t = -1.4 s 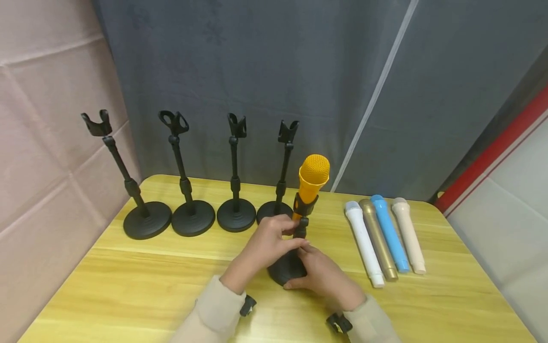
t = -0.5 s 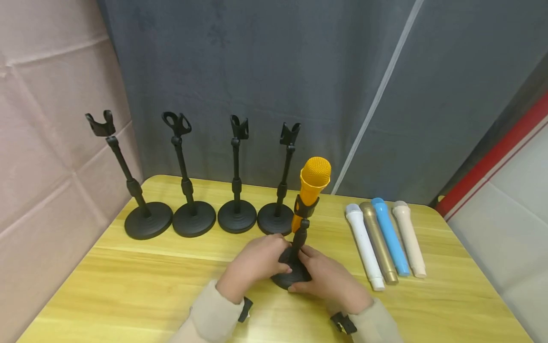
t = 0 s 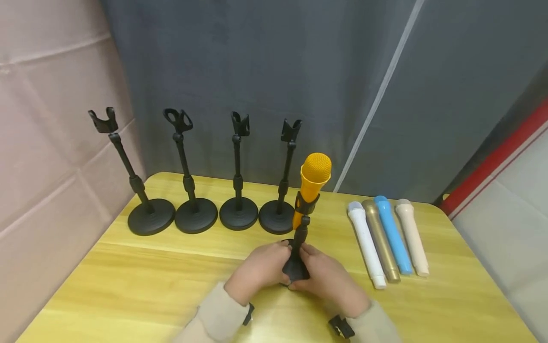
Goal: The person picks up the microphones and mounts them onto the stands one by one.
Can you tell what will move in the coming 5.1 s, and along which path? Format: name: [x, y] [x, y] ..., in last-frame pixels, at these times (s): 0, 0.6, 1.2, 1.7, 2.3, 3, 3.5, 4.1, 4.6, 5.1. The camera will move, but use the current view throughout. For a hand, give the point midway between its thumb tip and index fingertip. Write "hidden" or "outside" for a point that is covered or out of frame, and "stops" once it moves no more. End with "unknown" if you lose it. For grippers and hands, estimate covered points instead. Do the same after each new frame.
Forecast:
orange microphone: [312, 187] [312, 189] [323, 184] [332, 179] [335, 167] [339, 157] [337, 151] stops
black microphone stand: [300, 236] [301, 238] [310, 234] [319, 225] [323, 211] [327, 199] [326, 192] stops
left hand: [289, 272] [291, 277] [300, 271] [307, 261] [312, 244] [317, 234] [317, 226] [315, 223] [308, 228] [273, 215]
right hand: [293, 270] [296, 272] [304, 269] [311, 258] [316, 250] [319, 237] [318, 227] [322, 220] [335, 219] [354, 218]

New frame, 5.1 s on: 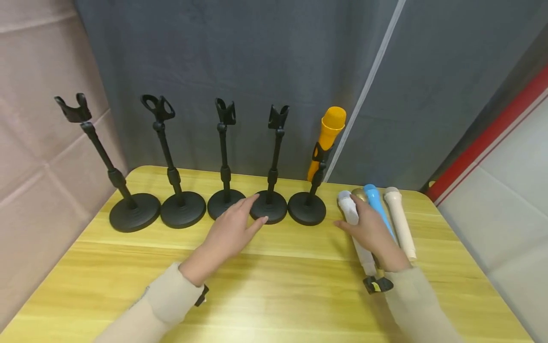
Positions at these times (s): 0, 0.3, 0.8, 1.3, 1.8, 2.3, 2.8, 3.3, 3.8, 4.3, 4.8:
black microphone stand: [273, 175] [273, 175] [273, 175] [273, 175] [273, 175] [273, 174] [273, 174] [274, 179] [276, 189] [279, 198] [282, 208]
white microphone: [357, 238] [357, 238] [357, 238] [357, 238] [357, 238] [353, 233] [359, 230] [358, 226] [355, 222] [349, 221] [341, 217]
left hand: [263, 207] [254, 193] [263, 178] [266, 171] [272, 167] [277, 169] [279, 172] [281, 180] [283, 191] [286, 202] [290, 214]
right hand: [344, 208] [350, 209] [349, 215] [348, 220] [350, 221] [352, 223] [354, 219] [355, 209] [352, 204] [346, 203] [339, 198]

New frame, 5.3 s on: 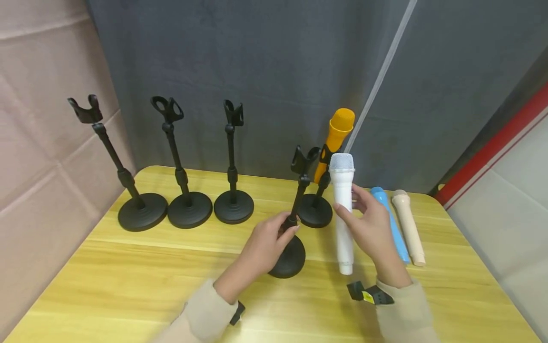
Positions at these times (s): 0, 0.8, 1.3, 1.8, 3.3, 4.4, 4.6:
white microphone: [343, 213] [339, 204] [341, 178] [337, 149] [321, 135] [316, 136] [316, 137]
right hand: [342, 195] [339, 191] [342, 171] [335, 142] [302, 136] [297, 140] [296, 141]

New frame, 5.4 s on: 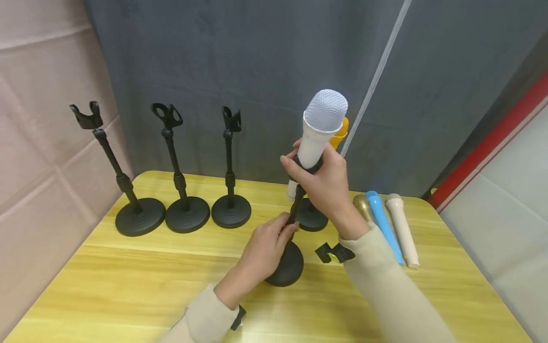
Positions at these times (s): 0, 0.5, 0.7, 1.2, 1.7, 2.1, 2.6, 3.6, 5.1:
right hand: [289, 154] [297, 178] [298, 200] [286, 243] [280, 250] [277, 260] stops

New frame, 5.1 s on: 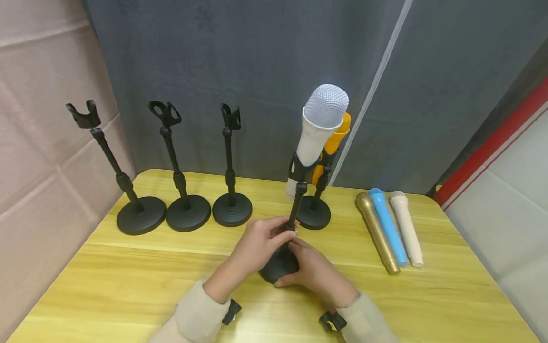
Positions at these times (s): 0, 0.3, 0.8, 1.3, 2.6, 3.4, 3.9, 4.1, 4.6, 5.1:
white microphone: [311, 144] [311, 144] [311, 144] [311, 144] [312, 144] [312, 144] [312, 144] [312, 144] [304, 175] [303, 176]

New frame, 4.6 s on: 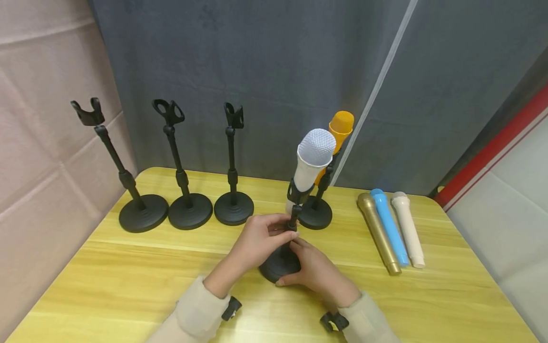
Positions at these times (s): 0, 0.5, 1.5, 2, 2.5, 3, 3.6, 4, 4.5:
white microphone: [306, 174] [305, 176] [304, 184] stops

